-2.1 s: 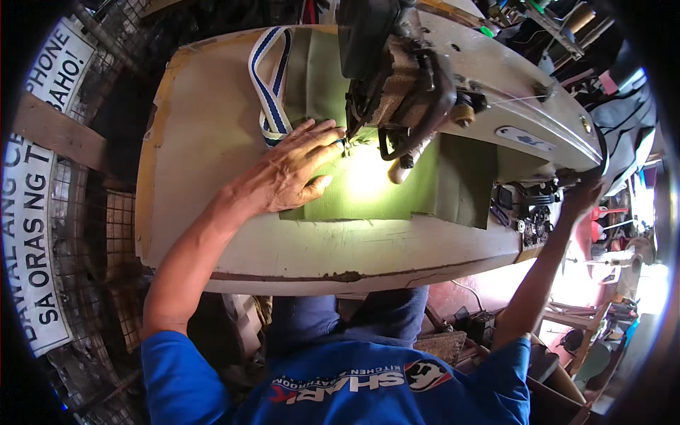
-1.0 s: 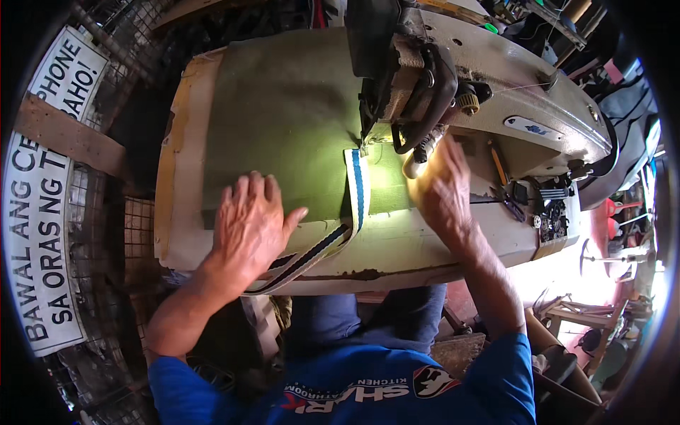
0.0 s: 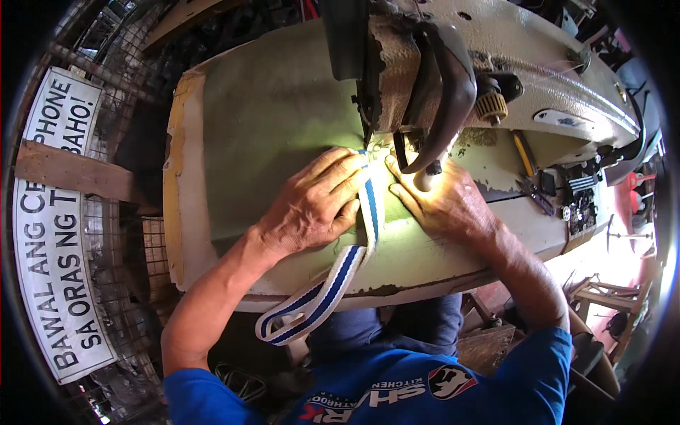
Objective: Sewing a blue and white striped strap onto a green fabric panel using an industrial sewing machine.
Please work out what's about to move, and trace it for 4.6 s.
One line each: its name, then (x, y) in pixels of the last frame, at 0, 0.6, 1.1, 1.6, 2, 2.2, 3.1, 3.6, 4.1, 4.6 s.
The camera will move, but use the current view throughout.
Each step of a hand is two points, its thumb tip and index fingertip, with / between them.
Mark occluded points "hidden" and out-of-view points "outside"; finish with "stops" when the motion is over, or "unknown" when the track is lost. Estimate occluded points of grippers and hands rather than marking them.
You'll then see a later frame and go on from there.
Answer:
green fabric panel: (297, 133) (304, 121) (298, 120) (307, 143) (311, 220) (304, 219) (311, 212) stops
blue and white striped strap: (348, 260) (359, 252) (359, 254) (360, 252) (436, 236) (437, 234) (445, 233) stops
sewing machine handwheel: (636, 138) (636, 138) (636, 120) (639, 134) (639, 134) (639, 134) (639, 123) (637, 126) (639, 131) (639, 131)
left hand: (352, 198)/(365, 172) (347, 185)/(362, 163) (348, 184)/(360, 153) (332, 130)/(341, 98) (333, 210)/(309, 169) (362, 204)/(357, 160) (369, 208)/(363, 161) (370, 207)/(360, 160) (368, 201)/(362, 157) (368, 200)/(364, 157)
right hand: (405, 190)/(404, 178) (621, 168)/(623, 145) (630, 114)/(630, 93) (621, 175)/(624, 163) (458, 196)/(467, 174) (588, 169)/(594, 154) (619, 87)/(618, 85) (641, 144)/(644, 134) (565, 193)/(583, 175) (570, 196)/(578, 182)

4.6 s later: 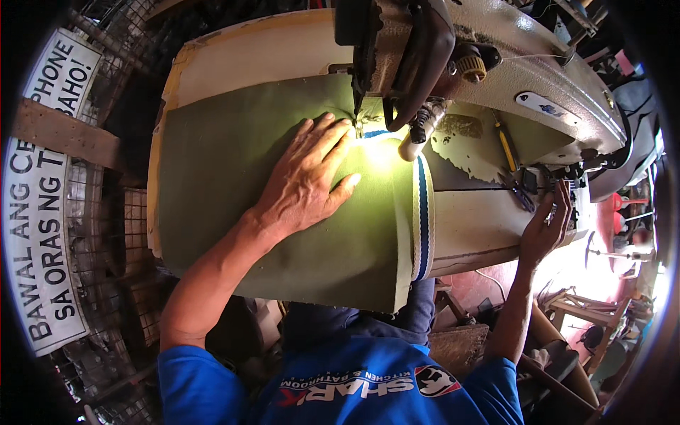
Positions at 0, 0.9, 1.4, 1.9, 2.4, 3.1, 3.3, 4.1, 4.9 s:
green fabric panel: (292, 186) (289, 185) (291, 179) (291, 177) (288, 176) (289, 183) (289, 183) (291, 176) (291, 131)
left hand: (352, 176)/(352, 133) (349, 172)/(356, 138) (349, 170)/(354, 138) (349, 169)/(356, 137) (350, 168)/(355, 139) (353, 170)/(359, 138) (352, 172)/(358, 138) (339, 140)/(351, 107) (347, 77)/(353, 68)
right hand: (552, 196)/(561, 183) (549, 197)/(566, 182) (549, 198)/(563, 182) (549, 197)/(563, 181) (547, 199)/(557, 183) (547, 198)/(556, 183) (560, 193)/(579, 179) (626, 139)/(629, 122) (627, 147)/(630, 130)

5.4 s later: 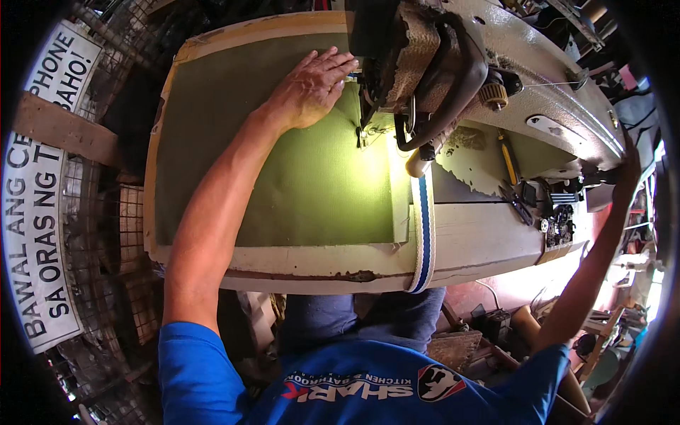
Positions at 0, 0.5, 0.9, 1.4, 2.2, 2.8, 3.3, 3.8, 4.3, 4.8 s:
green fabric panel: (289, 140) (279, 149) stops
blue and white striped strap: (425, 218) (420, 224) (420, 224) (464, 230) (522, 208) (506, 175) stops
left hand: (341, 86)/(352, 67) (313, 63)/(306, 30) (362, 319)/(371, 294) (392, 322)/(397, 318) (409, 258)/(407, 247) (352, 164)/(365, 161) (365, 171)/(372, 167) (359, 170)/(366, 159) (360, 170)/(364, 172) (371, 171)/(374, 167)
right hand: (627, 151)/(626, 137) (565, 229)/(581, 214) (437, 282)/(422, 267) (421, 288)/(414, 270) (430, 248)/(433, 232) (381, 164)/(386, 158) (385, 169)/(396, 167) (386, 186)/(393, 183) (375, 179)/(384, 177) (394, 164)/(392, 161)

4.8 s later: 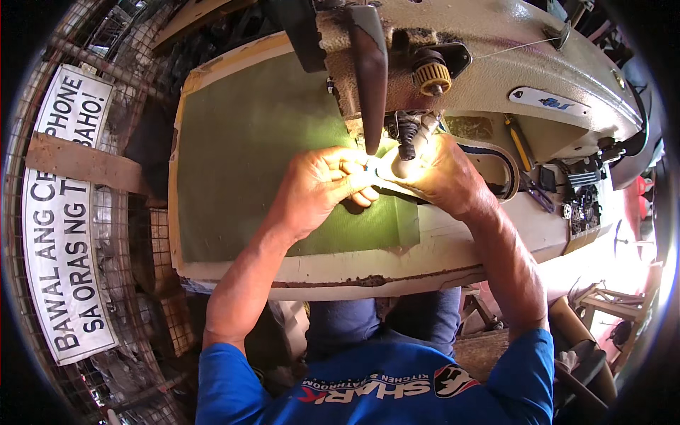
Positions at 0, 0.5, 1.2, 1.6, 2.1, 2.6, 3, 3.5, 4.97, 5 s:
blue and white striped strap: (510, 168) (508, 162) (508, 160) (506, 162) (487, 181) (506, 155) (506, 150) (494, 130) (506, 138) (507, 138)
left hand: (371, 176)/(374, 172) (360, 173)/(368, 159) (350, 198)/(360, 174) (348, 196)/(360, 176) (340, 191)/(355, 173) (337, 191)/(357, 173) (336, 189)/(357, 174) (335, 189)/(358, 173) (348, 176)/(356, 165) (348, 176)/(356, 165)
right hand: (391, 166)/(391, 163) (393, 183)/(387, 170) (402, 203)/(377, 176) (497, 145)/(501, 117) (499, 130)/(505, 105) (443, 220)/(455, 185) (510, 152)/(524, 155) (515, 141)/(511, 129) (369, 184)/(378, 173) (367, 186)/(377, 173)

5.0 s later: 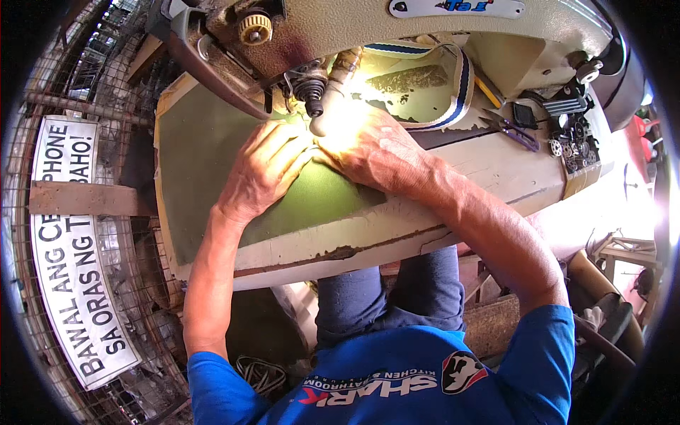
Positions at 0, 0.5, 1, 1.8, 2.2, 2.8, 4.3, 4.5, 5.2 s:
blue and white striped strap: (464, 80) (460, 102) (427, 118) (443, 120) (465, 89) (459, 90) (318, 146) (321, 146) (432, 94)
left hand: (304, 153)/(307, 141) (310, 181)/(302, 170) (286, 241)/(288, 232) (256, 205)/(265, 189) (300, 162)/(307, 160) (310, 171)/(313, 169) (308, 192)/(290, 154) (307, 190)/(291, 151) (306, 188)/(303, 155)
right hand: (320, 158)/(329, 144) (327, 188)/(323, 166) (405, 234)/(397, 203) (445, 126)/(465, 111) (353, 168)/(349, 140) (323, 172)/(326, 158) (323, 136)/(330, 135) stops

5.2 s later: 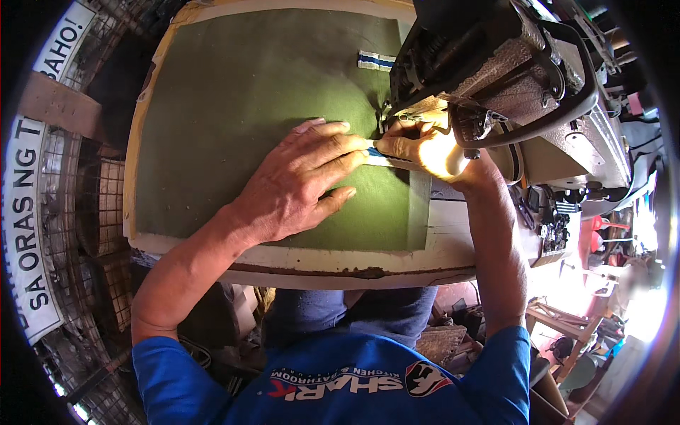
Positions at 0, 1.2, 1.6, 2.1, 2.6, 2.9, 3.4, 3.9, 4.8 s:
green fabric panel: (287, 127) (287, 127) (287, 127) (296, 122) (296, 110) stops
blue and white striped strap: (510, 170) (521, 165) (523, 165) (523, 166) (522, 158) (523, 159) (524, 161) (523, 158) (522, 165)
left hand: (345, 190)/(363, 156) (357, 166)/(371, 154) (360, 166)/(373, 154) (354, 176)/(376, 156) (360, 188)/(371, 140) (360, 186)/(374, 142) (361, 184)/(374, 141) stops
right hand: (384, 144)/(387, 140) (396, 169)/(403, 151) (398, 163)/(398, 150) (398, 173)/(392, 153) (408, 166)/(405, 155) (410, 166)/(410, 158) (409, 159)/(411, 152) (413, 154)/(425, 150) (409, 162)/(408, 154)

